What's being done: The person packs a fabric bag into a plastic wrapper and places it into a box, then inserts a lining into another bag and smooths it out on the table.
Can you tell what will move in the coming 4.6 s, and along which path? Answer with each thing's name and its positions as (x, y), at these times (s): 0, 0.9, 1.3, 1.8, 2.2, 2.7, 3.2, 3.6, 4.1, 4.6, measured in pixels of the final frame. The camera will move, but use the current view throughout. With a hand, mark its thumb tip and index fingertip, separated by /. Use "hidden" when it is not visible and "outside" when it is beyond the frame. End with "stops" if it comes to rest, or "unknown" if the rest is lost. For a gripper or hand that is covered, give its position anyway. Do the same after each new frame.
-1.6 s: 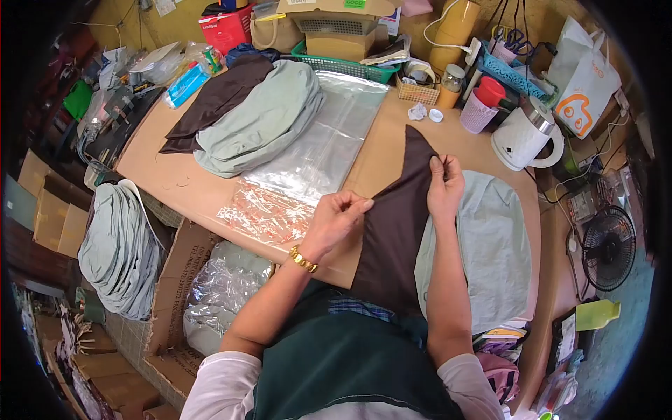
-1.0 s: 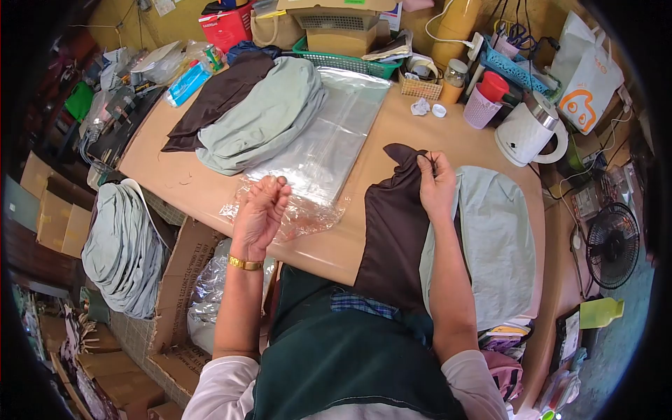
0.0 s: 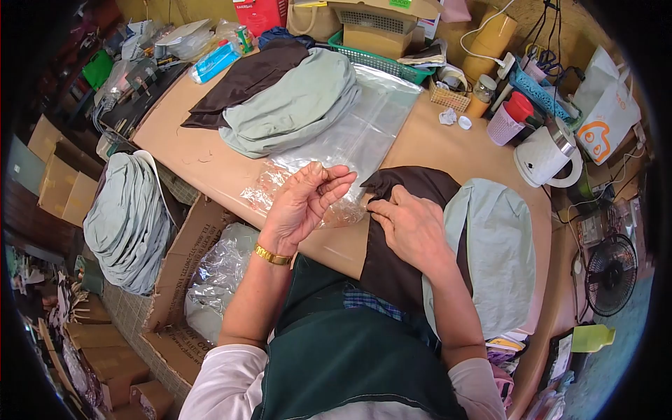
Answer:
pale green fabric bag with brown lining: (462, 252) (473, 227) (475, 224) (472, 225) (471, 224) (473, 225) (460, 221) (456, 220) (462, 212) (478, 215)
black thread snips: (415, 192) (438, 177) (434, 187) (429, 201) (418, 200) (400, 200) (398, 198) (381, 194) (418, 174) (449, 165)
left hand: (316, 167)/(326, 173) (381, 224)/(374, 221) (396, 203)/(385, 181) (367, 211)/(359, 217) (319, 170)/(322, 181) (325, 166)/(334, 174) (300, 162)/(308, 170) (304, 162)/(317, 174) (395, 209)/(362, 172) (328, 221)/(334, 223)
right hand: (378, 215)/(375, 206) (436, 176)/(444, 173) (418, 191)/(429, 188) (423, 197)/(430, 199) (413, 200)/(422, 186) (404, 206)/(402, 195) (400, 206)/(400, 191) (385, 200)/(384, 189) (411, 177)/(422, 174) (448, 164)/(457, 164)

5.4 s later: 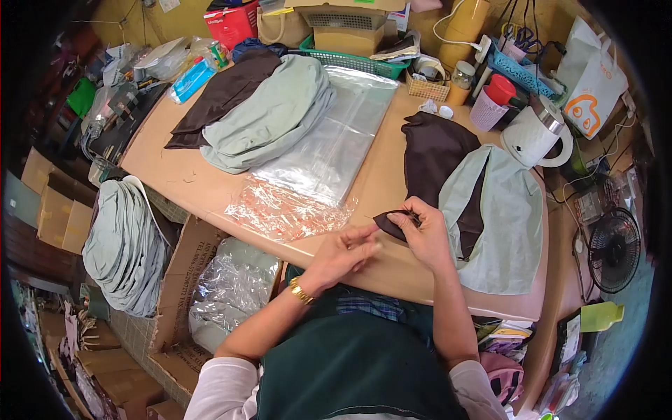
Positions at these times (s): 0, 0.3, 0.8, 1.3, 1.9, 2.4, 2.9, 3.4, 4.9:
pale green fabric bag with brown lining: (467, 199) (467, 207) (465, 206) (465, 207) (460, 211) (398, 221) (391, 217) (387, 231) (386, 174)
black thread snips: (412, 216) (412, 224) (399, 227) (383, 230) (444, 194) (472, 176) (447, 137) stops
left hand: (377, 243)/(380, 232) (369, 214)/(376, 212) (361, 216)/(370, 225) (368, 222)/(370, 226) (227, 195)/(198, 182) (297, 204)/(281, 192) (415, 326)/(434, 298) (291, 277)/(294, 269) (348, 239)/(348, 239)
right hand: (392, 216)/(398, 219) (393, 223)/(402, 225) (405, 221)/(415, 207) (396, 236)/(394, 226) (467, 216)/(476, 194) (459, 181)/(466, 179) (445, 139)/(449, 127) (364, 149)/(371, 126) (484, 239)/(480, 232)

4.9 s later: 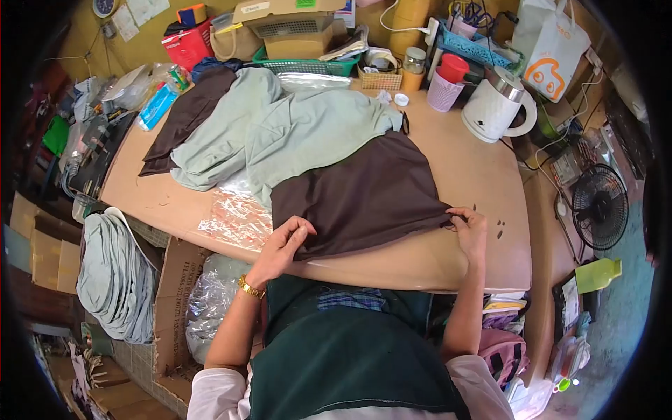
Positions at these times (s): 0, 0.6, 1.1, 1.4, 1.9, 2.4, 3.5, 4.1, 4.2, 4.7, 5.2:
pale green fabric bag with brown lining: (341, 168) (321, 174) (317, 173) (337, 188) (347, 183) (369, 166) (330, 186) (358, 233) (365, 255) (367, 198) (403, 202)
left hand: (311, 236)/(312, 236) (356, 233)/(360, 218) (381, 259)/(363, 218) (326, 199)/(325, 187) (331, 207)/(332, 197) (392, 223)/(403, 216) (284, 218)/(299, 191) (286, 250)/(293, 209) (282, 293)/(307, 246) (283, 235)/(295, 193) (369, 289)/(371, 257)
right hand: (454, 217)/(449, 211) (385, 239)/(381, 218) (369, 243)/(367, 219) (389, 273)/(381, 263) (400, 270)/(399, 262) (365, 214)/(364, 198) (390, 231)/(385, 221) (448, 229)/(453, 215) (464, 256)/(468, 242) (421, 205)/(439, 185) (429, 242)/(440, 226)

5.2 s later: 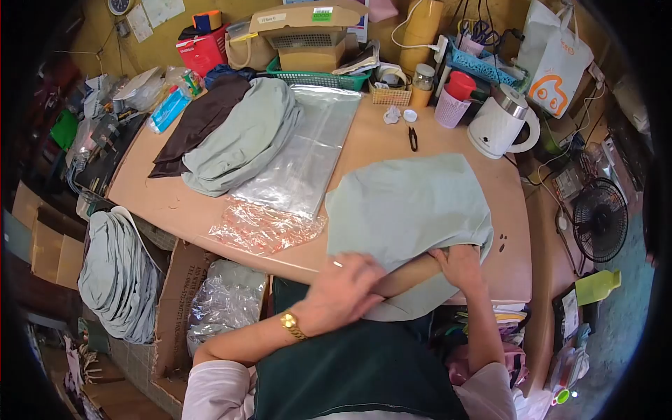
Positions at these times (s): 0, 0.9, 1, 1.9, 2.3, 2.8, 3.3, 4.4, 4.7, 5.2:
pale green fabric bag with brown lining: (410, 215) (391, 228) (390, 227) (357, 193) (358, 197) (367, 192) (402, 195) (405, 200) (406, 195) (392, 210)
left hand: (378, 297)/(381, 266) (345, 200)/(343, 184) (353, 206)/(354, 189) (338, 247)/(338, 239) (357, 241)/(350, 234) (382, 212)/(386, 199) (356, 260)/(348, 245) (352, 264)/(345, 263) (358, 256)/(350, 253) (312, 260)/(305, 260)
right hand: (433, 254)/(445, 239) (387, 240)/(381, 218) (392, 241)/(387, 219) (366, 244)/(371, 223) (353, 272)/(363, 237) (357, 274)/(365, 242) (410, 244)/(414, 243) (372, 259)/(370, 252) (369, 255)/(369, 250) (475, 239)/(475, 238)

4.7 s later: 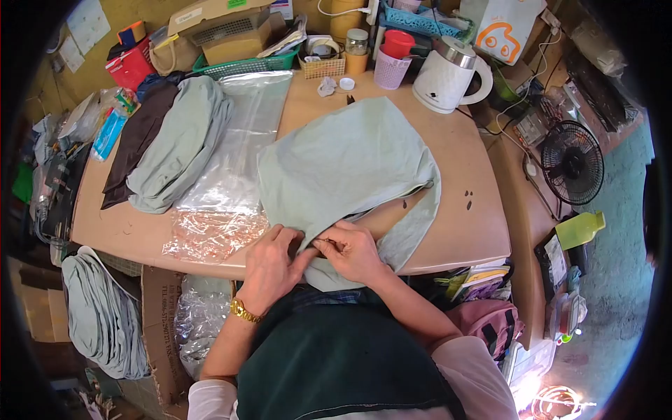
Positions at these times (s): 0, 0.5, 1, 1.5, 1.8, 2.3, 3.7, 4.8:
pale green fabric bag with brown lining: (346, 170) (334, 189) (329, 198) (290, 170) (305, 165) (300, 168) (298, 171) (306, 165)
left hand: (306, 247)/(296, 246) (260, 260)/(252, 262) (248, 167)/(243, 159) (212, 120)/(210, 129) (279, 246)/(279, 236) (255, 239)/(241, 240) (358, 222)/(346, 223) (324, 263)/(302, 254)
right hand: (318, 243)/(318, 238) (436, 203)/(435, 202) (388, 128)/(388, 126) (322, 265)/(313, 231) (356, 264)/(351, 232) (377, 212)/(386, 214) (374, 220)/(367, 229) (386, 194)/(383, 188)

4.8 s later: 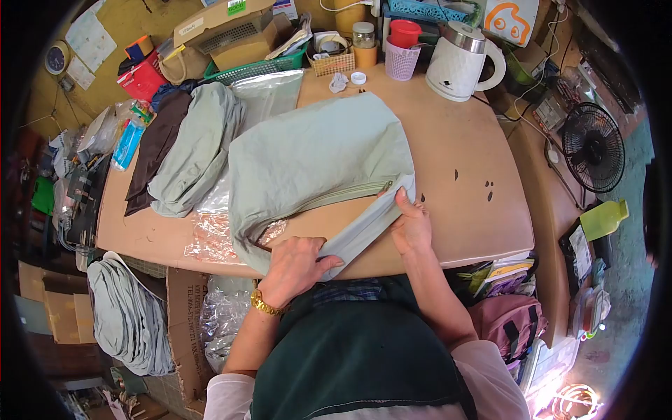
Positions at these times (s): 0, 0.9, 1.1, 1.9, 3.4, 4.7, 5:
pale green fabric bag with brown lining: (318, 163) (315, 158) (318, 160) (328, 160) (383, 153) (328, 210) (319, 213)
left hand: (339, 261)/(318, 252) (350, 238)/(326, 247) (348, 235)/(326, 239) (276, 228)/(262, 209) (315, 212)/(325, 203) (248, 179)/(249, 177) (244, 169)/(245, 176)
right hand: (402, 188)/(398, 182) (379, 229)/(371, 227) (353, 242)/(345, 240) (369, 228)/(374, 228) (364, 250)/(368, 242) (394, 161)/(399, 156) (395, 145)/(393, 146)

